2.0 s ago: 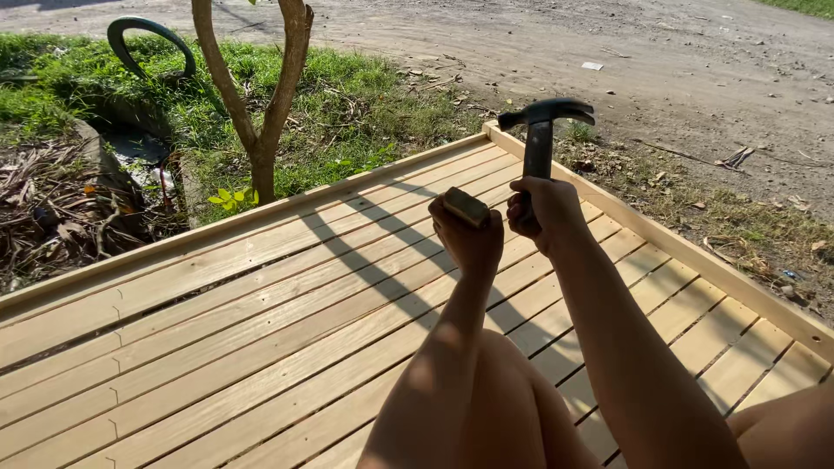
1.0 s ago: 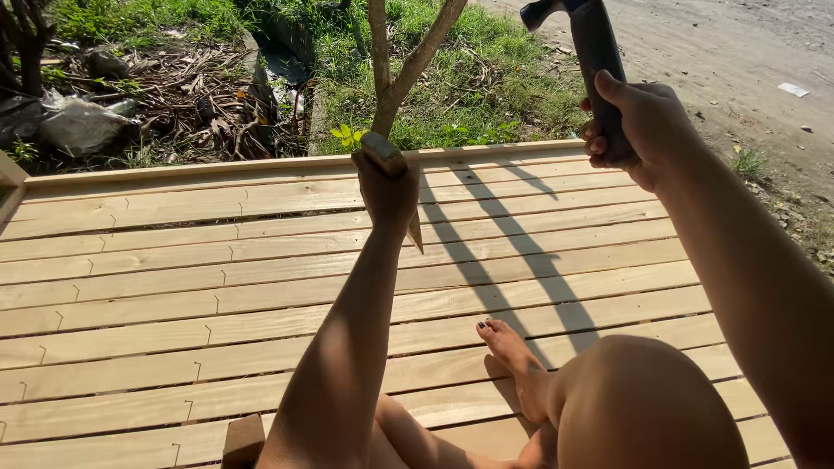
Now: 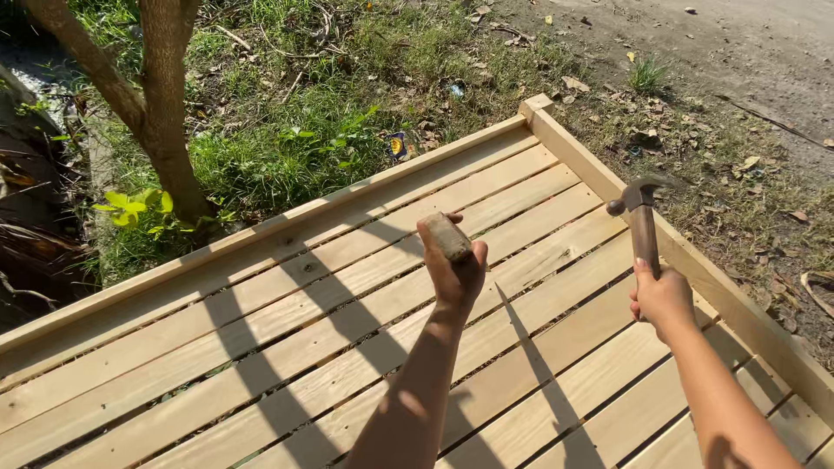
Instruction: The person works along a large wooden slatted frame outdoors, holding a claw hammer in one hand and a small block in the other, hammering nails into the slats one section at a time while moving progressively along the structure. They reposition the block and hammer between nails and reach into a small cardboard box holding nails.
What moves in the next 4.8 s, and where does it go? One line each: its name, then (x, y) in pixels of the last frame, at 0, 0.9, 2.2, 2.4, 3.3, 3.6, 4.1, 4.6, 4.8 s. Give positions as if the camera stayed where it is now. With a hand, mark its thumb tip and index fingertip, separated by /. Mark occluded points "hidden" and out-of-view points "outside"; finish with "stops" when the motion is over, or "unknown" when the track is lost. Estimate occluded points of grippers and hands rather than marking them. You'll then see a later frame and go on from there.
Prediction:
claw hammer: (642, 232) (605, 219) (608, 214) (605, 228) (347, 273) (365, 285) (332, 305) (242, 297) (240, 294)
wedge-shaped wooden block: (451, 242) (501, 214) (523, 240) (499, 270) (239, 394) (265, 416) (167, 432) outside (9, 430)
left hand: (476, 239)/(454, 217) (524, 222)/(499, 200) (541, 243)/(516, 216) (514, 272)/(492, 239) (285, 403)/(269, 385) (316, 432)/(320, 406) (219, 425)/(195, 419) (20, 448)/outside (39, 416)/outside
right hand: (635, 261)/(633, 284) (605, 235)/(616, 250) (600, 238)/(605, 255) (590, 242)/(588, 256) (367, 299)/(379, 304) (384, 315)/(399, 319) (343, 334)/(360, 338) (262, 310)/(277, 296) (261, 303)/(273, 290)

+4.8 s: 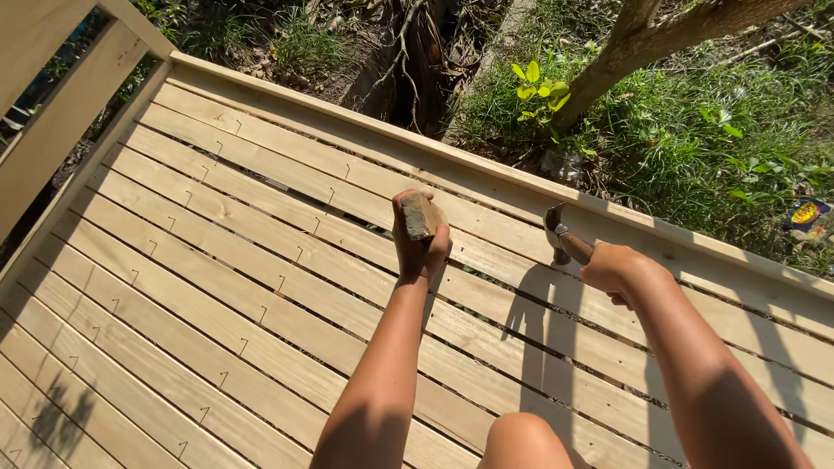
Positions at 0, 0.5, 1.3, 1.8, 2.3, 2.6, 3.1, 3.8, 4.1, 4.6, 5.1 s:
claw hammer: (575, 246) (595, 280) (500, 288) (501, 285) (504, 296) (509, 289) (516, 271) (512, 255) (516, 252) (503, 252) (365, 383)
wedge-shaped wooden block: (421, 219) (425, 213) (415, 198) (410, 199) (424, 212) (442, 211) (418, 209) (429, 213) (436, 225) (424, 268) outside
left hand: (435, 224)/(419, 195) (439, 225)/(429, 191) (433, 216)/(420, 186) (425, 215)/(413, 186) (436, 220)/(422, 188) (453, 221)/(439, 188) (432, 222)/(420, 190) (441, 223)/(426, 193) (450, 228)/(427, 200) (437, 265)/(410, 239) (283, 465)/(234, 466)
right hand: (586, 272)/(598, 267) (602, 315)/(615, 317) (502, 313)/(520, 318) (502, 304)/(521, 307) (506, 319)/(521, 318) (504, 307)/(514, 323) (510, 298)/(518, 296) (510, 272)/(525, 279) (510, 276)/(523, 277) (495, 283)/(501, 286) (383, 421)/(389, 420)

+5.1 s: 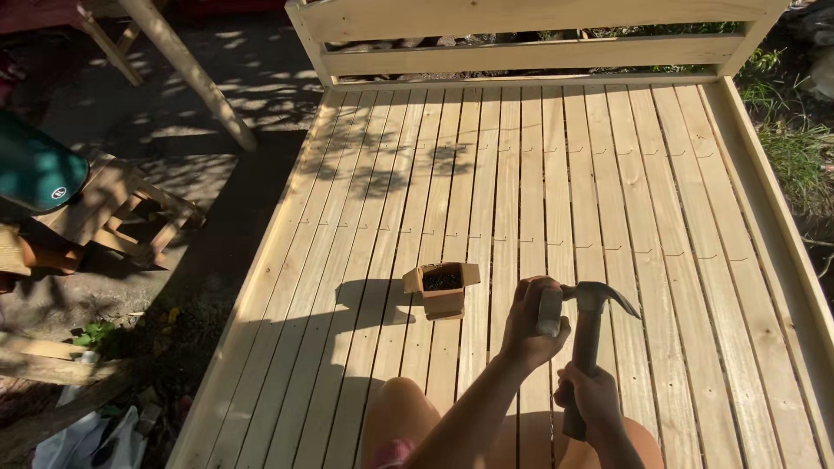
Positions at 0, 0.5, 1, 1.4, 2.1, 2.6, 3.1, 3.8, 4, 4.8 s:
claw hammer: (585, 345) (449, 258) (424, 206) (367, 225) (360, 259) (377, 276) (382, 316) (405, 326) (412, 348) (438, 358)
wedge-shaped wooden block: (549, 313) (376, 263) (322, 226) (233, 272) (285, 248) (317, 252) (288, 273) (296, 260) (293, 261) (346, 256)
left hand: (559, 315)/(560, 287) (393, 261)/(373, 239) (340, 238)/(318, 208) (252, 282)/(229, 258) (298, 264)/(282, 234) (318, 266)/(315, 236) (298, 281)/(286, 262) (305, 273)/(289, 252) (304, 271)/(285, 251) (347, 267)/(349, 253)
right hand: (565, 370)/(564, 374) (435, 283)/(437, 290) (422, 239)/(426, 246) (364, 264)/(366, 263) (350, 270)/(357, 281) (372, 297)/(379, 302) (381, 335)/(392, 336) (410, 348)/(414, 346) (430, 363)/(430, 355) (454, 370)/(452, 357)

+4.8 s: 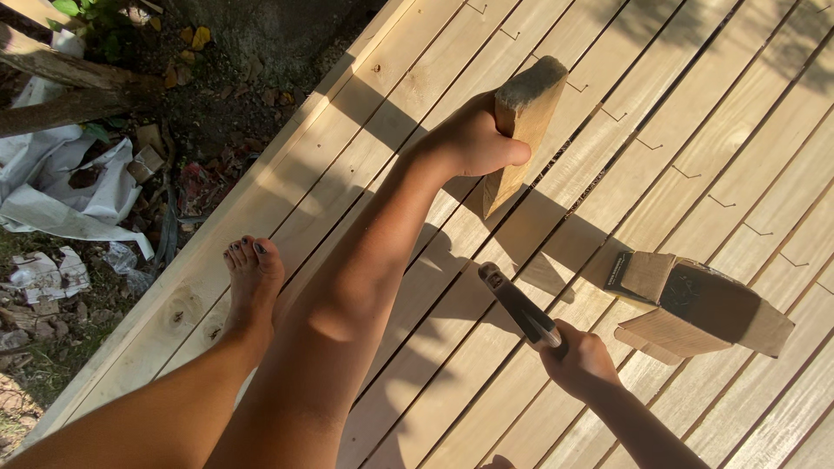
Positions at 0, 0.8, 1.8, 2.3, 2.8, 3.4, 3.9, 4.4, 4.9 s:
claw hammer: (529, 315) (639, 384) (618, 367) (643, 261) (626, 109) (754, 92) (607, 94) (569, 94) (586, 100)
wedge-shaped wooden block: (525, 126) (539, 136) (571, 223) (577, 146) outside outside outside (432, 51) (459, 96)
left hand: (520, 150)/(529, 121) (535, 167)/(557, 109) (566, 241)/(582, 217) (582, 183)/(598, 120) (496, 10)/outside outside outside (438, 77)/(440, 29) (469, 118)/(476, 70)
right hand: (545, 347)/(547, 326) (622, 398)/(629, 392) (601, 406)/(603, 406) (601, 305)/(607, 294) (580, 153)/(584, 149) (685, 140)/(703, 138) (571, 118)/(575, 127) (538, 123)/(544, 122) (567, 125)/(564, 144)

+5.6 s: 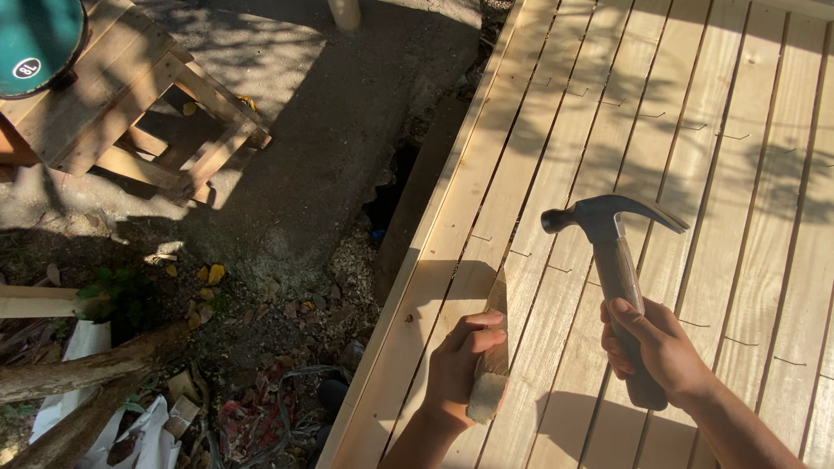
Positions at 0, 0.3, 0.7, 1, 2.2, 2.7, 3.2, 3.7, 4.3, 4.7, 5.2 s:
claw hammer: (622, 287) (573, 304) (565, 252) (566, 235) (643, 295) (645, 326) (593, 327) (598, 338) (595, 323) (624, 270) (590, 284)
wedge-shaped wooden block: (493, 352) (484, 346) (481, 342) (477, 339) (487, 335) (512, 360) (517, 381) (511, 383) (515, 373) stops
left hand: (508, 371)/(499, 336) (496, 359)/(491, 325) (495, 351)/(490, 321) (492, 347)/(486, 315) (495, 349)/(488, 322) (521, 366)/(525, 347) (521, 397)/(524, 377) (522, 390)/(523, 370) (523, 384)/(525, 361) stops
right hand: (611, 301)/(605, 326) (571, 311)/(573, 339) (557, 275)/(550, 284) (565, 266)/(557, 278) (648, 292)/(628, 319) (656, 332)/(637, 357) (602, 323)/(602, 360) (605, 331)/(600, 369) (596, 321)/(597, 359) (615, 298)/(598, 303) (574, 298)/(566, 304)

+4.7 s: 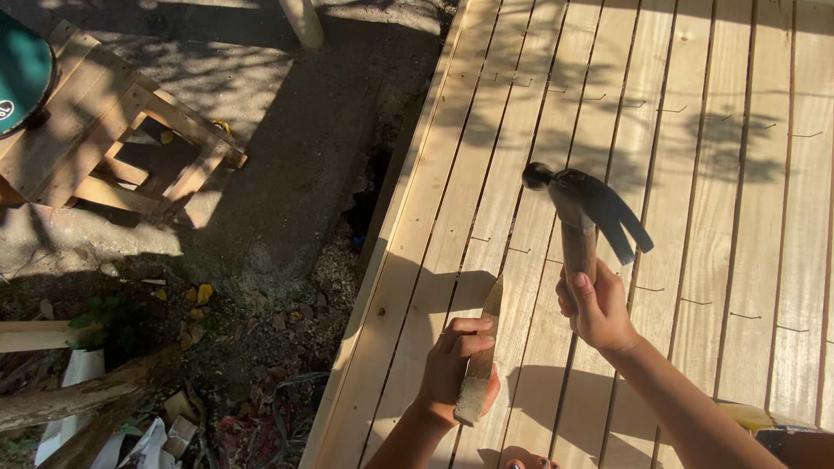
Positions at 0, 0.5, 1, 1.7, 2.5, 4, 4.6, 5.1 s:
claw hammer: (580, 245) (552, 263) (523, 261) (645, 296) (616, 331) (665, 217) (624, 292) (661, 320)
wedge-shaped wooden block: (481, 357) (481, 355) (479, 349) (475, 353) (528, 379) (531, 379) (521, 376) (524, 351)
left hand: (491, 364)/(488, 342) (490, 363)/(486, 340) (491, 357)/(487, 330) (490, 366)/(474, 345) (543, 398)/(538, 376) (548, 404)/(539, 373) (533, 391)/(527, 369) (535, 354)/(538, 318)
right hand: (573, 272)/(562, 280) (537, 277)/(534, 285) (526, 277)/(537, 298) (646, 294)/(633, 321) (630, 326)/(621, 358) (661, 257)/(633, 266) (630, 293)/(616, 322) (659, 323)/(643, 349)

